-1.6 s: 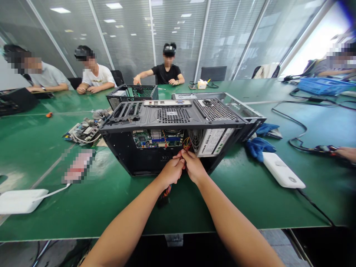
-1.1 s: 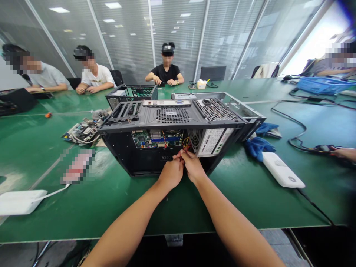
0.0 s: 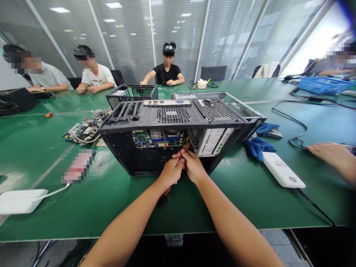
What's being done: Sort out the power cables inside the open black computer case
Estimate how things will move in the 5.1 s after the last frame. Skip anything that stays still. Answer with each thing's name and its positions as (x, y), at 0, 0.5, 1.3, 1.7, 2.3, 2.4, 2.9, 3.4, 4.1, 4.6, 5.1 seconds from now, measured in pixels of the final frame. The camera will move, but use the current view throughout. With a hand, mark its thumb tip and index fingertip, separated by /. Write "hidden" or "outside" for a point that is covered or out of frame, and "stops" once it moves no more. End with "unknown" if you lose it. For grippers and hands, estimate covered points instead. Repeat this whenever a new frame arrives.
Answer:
multicolored power cable bundle: (181, 157) (180, 159) (180, 160) (181, 157) (180, 160) (180, 160) (177, 169) (177, 170) (179, 167) (177, 164) (178, 164)
left hand: (182, 160)/(184, 168) (182, 161)/(182, 164) (182, 161)/(183, 165) (181, 157)/(184, 167) (181, 162)/(183, 165) (181, 162)/(183, 164) (181, 159)/(185, 162) (185, 156)/(185, 165) (186, 158)/(186, 164) (179, 153)/(183, 160) (182, 154)/(186, 158)

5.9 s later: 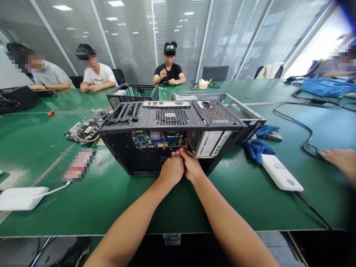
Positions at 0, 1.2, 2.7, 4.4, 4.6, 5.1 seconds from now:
multicolored power cable bundle: (181, 156) (178, 156) (174, 154) (179, 150) stops
left hand: (182, 159)/(182, 161) (177, 158)/(175, 159) (178, 166)/(176, 170) (166, 161)/(168, 160) (166, 162)/(164, 157) (165, 160)/(166, 164)
right hand: (180, 147)/(180, 153) (181, 149)/(177, 154) (173, 165)/(172, 170) unknown

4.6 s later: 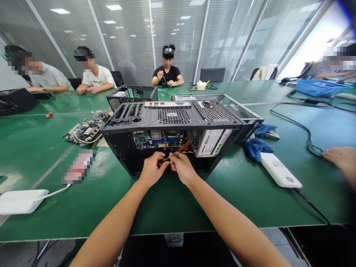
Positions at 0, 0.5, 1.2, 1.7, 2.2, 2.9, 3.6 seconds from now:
left hand: (167, 162)/(165, 157) (166, 160)/(168, 164) (166, 157)/(168, 160) (168, 163)/(169, 161) stops

